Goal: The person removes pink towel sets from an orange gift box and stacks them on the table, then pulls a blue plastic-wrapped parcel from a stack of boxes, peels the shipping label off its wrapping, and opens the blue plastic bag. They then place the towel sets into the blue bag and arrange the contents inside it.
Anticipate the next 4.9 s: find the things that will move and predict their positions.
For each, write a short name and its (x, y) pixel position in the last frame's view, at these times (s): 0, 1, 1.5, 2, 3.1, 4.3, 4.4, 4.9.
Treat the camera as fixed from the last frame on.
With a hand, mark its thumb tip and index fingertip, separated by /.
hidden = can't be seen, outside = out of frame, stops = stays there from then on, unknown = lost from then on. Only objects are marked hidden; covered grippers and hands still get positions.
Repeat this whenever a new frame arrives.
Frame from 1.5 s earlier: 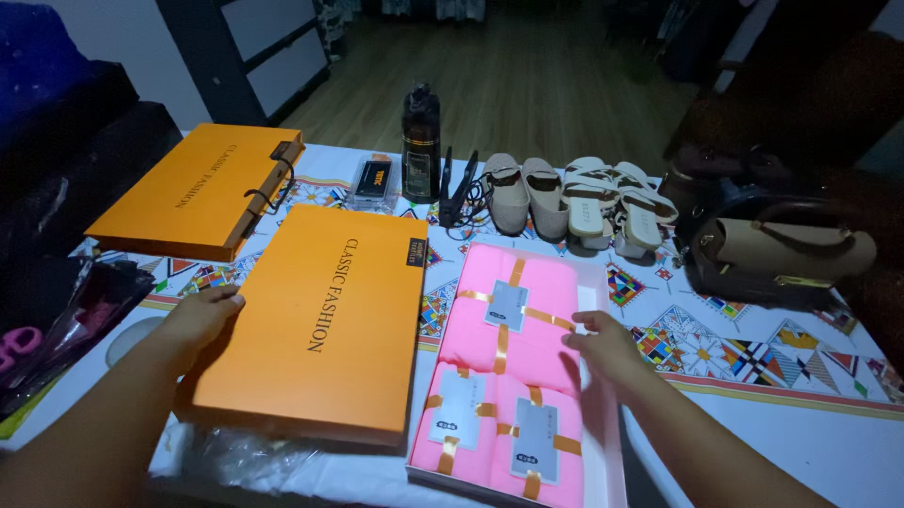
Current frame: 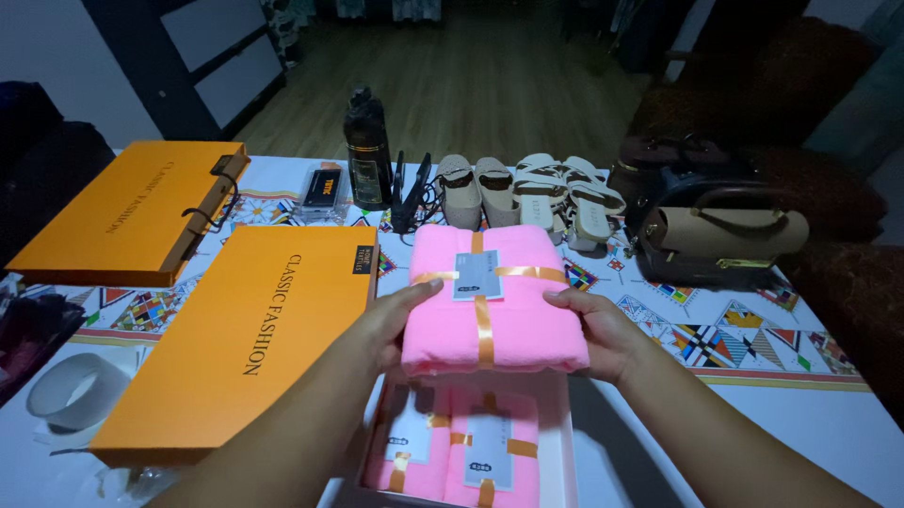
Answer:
large pink towel with gold ribbon: (487, 299) (368, 259) (463, 270) (634, 310) (702, 381) stops
small pink towel with gold ribbon: (492, 449) (492, 449) (492, 449) (492, 449) (492, 449) (621, 362) (642, 345) (691, 346)
left hand: (442, 280)/(459, 291) (312, 246)/(333, 246) (406, 264)/(415, 267) (570, 311)/(562, 300) (475, 390)/(464, 373) (605, 352)/(599, 354) (625, 344)/(619, 344) (678, 374)/(658, 332)
right hand: (550, 295)/(522, 298) (400, 249)/(393, 243) (505, 264)/(493, 257) (685, 308)/(644, 306) (555, 392)/(539, 347) (657, 326)/(648, 303) (679, 332)/(659, 318) (701, 353)/(716, 307)

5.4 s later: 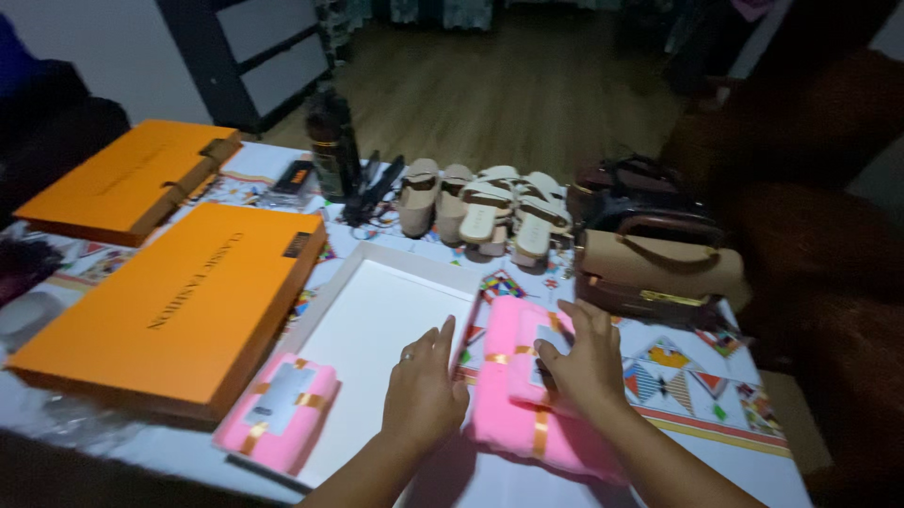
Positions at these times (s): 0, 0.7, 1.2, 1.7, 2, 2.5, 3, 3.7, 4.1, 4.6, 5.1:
large pink towel with gold ribbon: (534, 395) (534, 395) (534, 395) (534, 395) (534, 395) (534, 395) (570, 413) (677, 425) (671, 424) (636, 381) (636, 381)
small pink towel with gold ribbon: (548, 360) (557, 362) (557, 362) (557, 362) (557, 362) (557, 362) (575, 395) (686, 409) (680, 409) (655, 385) (655, 385)
small pink towel with gold ribbon: (278, 409) (278, 409) (295, 391) (360, 355) (454, 343) (568, 351) (576, 349) (683, 363) stops
left hand: (452, 382)/(443, 318) (294, 403)/(269, 340) (252, 410)/(249, 352) (334, 355)/(337, 345) (433, 334)/(434, 328) (550, 348)/(527, 320) (552, 332)/(504, 332) (647, 355)/(595, 341) (634, 354)/(576, 333) (567, 342)/(519, 298) (407, 337)/(365, 298)
right hand: (540, 347)/(564, 304) (349, 369)/(362, 340) (321, 373)/(328, 365) (391, 327)/(389, 314) (486, 314)/(480, 314) (578, 350)/(597, 326) (613, 340)/(596, 346) (717, 350)/(691, 349) (721, 350)/(716, 342) (626, 322)/(635, 296) (455, 334)/(462, 311)

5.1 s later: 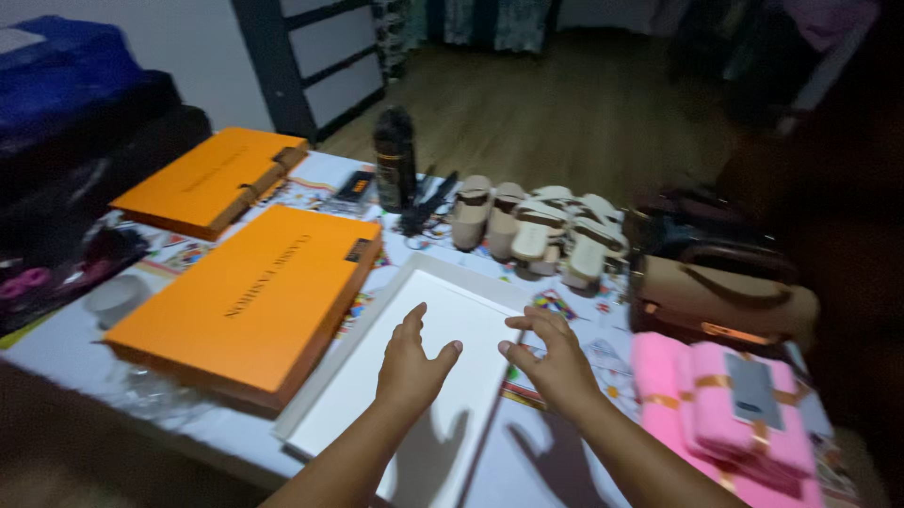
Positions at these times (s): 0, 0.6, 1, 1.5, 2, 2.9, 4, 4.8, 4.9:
orange gift box lid: (254, 296) (254, 296) (269, 296) (283, 268) (390, 333) (422, 362) (420, 352) (406, 354) (404, 341)
white-lined gift box tray: (412, 374) (412, 374) (412, 374) (412, 374) (412, 374) (412, 374) (363, 473) hidden hidden
left hand: (457, 348)/(417, 307) (246, 301)/(216, 276) (175, 312)/(149, 318) (155, 282)/(146, 287) (269, 329)/(263, 330) (316, 378)/(292, 378) (316, 362)/(317, 382) (304, 347)/(312, 373) (286, 341)/(301, 348)
right hand: (504, 350)/(511, 328) (321, 341)/(341, 318) (297, 338)/(303, 346) (317, 333)/(339, 320) (415, 419)/(436, 410) (472, 455)/(495, 433) (452, 423)/(480, 412) (449, 403)/(445, 410) (460, 382)/(447, 390)

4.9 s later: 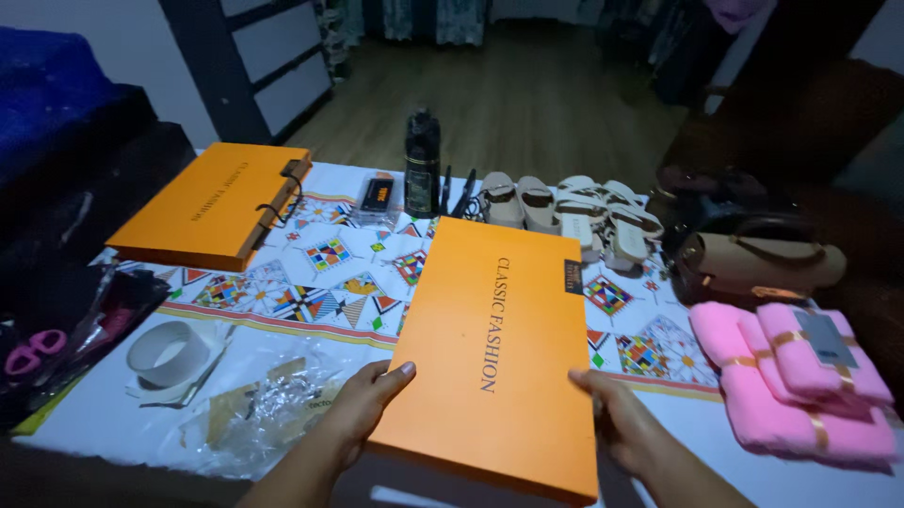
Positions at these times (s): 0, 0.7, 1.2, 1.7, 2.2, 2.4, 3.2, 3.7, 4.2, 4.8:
orange gift box lid: (494, 346) (403, 281) (278, 221) (185, 180) (207, 186) (213, 190) (215, 193) (195, 180) (177, 195) (177, 195)
left hand: (408, 367)/(408, 371) (315, 278)/(350, 290) (189, 240)/(218, 248) (96, 207)/(111, 211) (139, 202)/(148, 202) (165, 217)/(153, 194) (163, 217)/(158, 197) (155, 222)/(129, 193) (124, 230)/(85, 187) (18, 184)/outside
right hand: (578, 377)/(558, 387) (470, 240)/(448, 259) (339, 207)/(328, 217) (237, 179)/(242, 191) (242, 208)/(271, 188) (252, 222)/(276, 188) (249, 226)/(273, 195) (223, 224)/(255, 197) (209, 231)/(236, 179) (90, 189)/(123, 137)

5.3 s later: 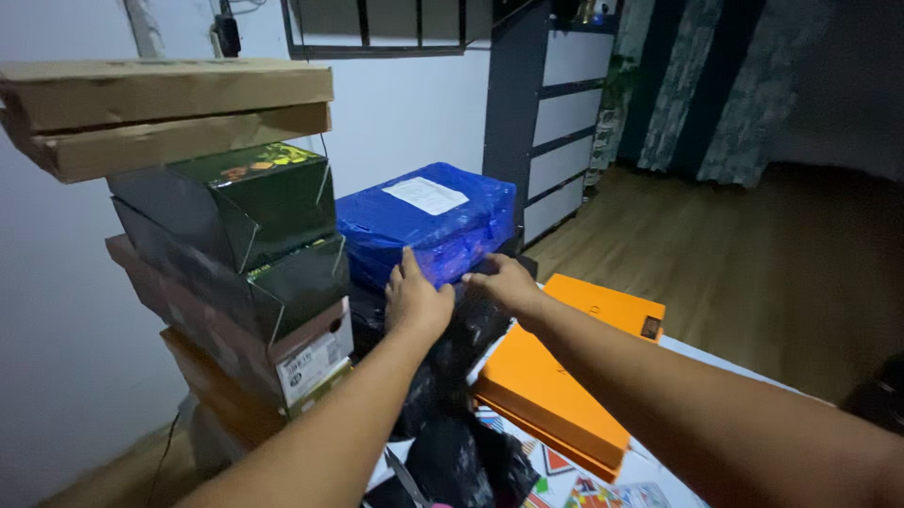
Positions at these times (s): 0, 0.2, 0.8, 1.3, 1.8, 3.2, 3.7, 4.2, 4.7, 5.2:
blue plastic-wrapped parcel: (424, 226) (424, 226) (427, 216) (449, 247) (451, 242) outside outside outside outside outside
white paper shipping label: (425, 195) (425, 195) (430, 192) (459, 207) (457, 206) outside outside outside outside outside
left hand: (446, 285)/(400, 245) (444, 281)/(399, 246) (447, 271)/(406, 240) (423, 250)/(367, 226) (426, 246)/(375, 228) outside outside outside outside outside
right hand: (466, 277)/(483, 257) (461, 263)/(471, 244) (476, 240)/(482, 250) (514, 236)/(512, 244) (498, 249)/(507, 270) outside outside outside outside outside

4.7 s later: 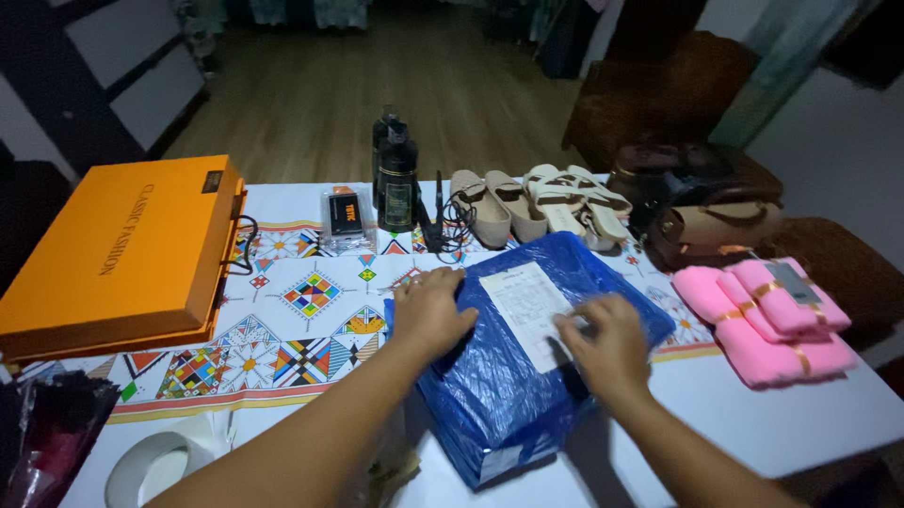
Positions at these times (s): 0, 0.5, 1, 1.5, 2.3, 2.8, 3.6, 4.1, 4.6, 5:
blue plastic-wrapped parcel: (525, 353) (528, 345) (528, 338) (530, 333) (544, 339) (563, 337) stops
white paper shipping label: (534, 313) (534, 313) (543, 305) (550, 301) (579, 301) (613, 296) (596, 289) (592, 290) (600, 293) (610, 322)
left hand: (473, 314)/(459, 275) (470, 294)/(455, 268) (465, 290)/(460, 267) (465, 289)/(462, 270) (470, 288)/(463, 268) (548, 271)/(535, 270) (515, 238)/(503, 231) (519, 245)/(513, 233) (525, 246)/(515, 259) (523, 325)/(516, 308)
right hand: (553, 321)/(572, 320) (482, 281)/(462, 265) (476, 275)/(472, 268) (488, 266)/(485, 261) (577, 261)/(576, 256) (581, 255)/(574, 240) (559, 235)/(550, 228) (548, 242)/(535, 238) (552, 251)/(543, 241) (608, 300)/(593, 297)

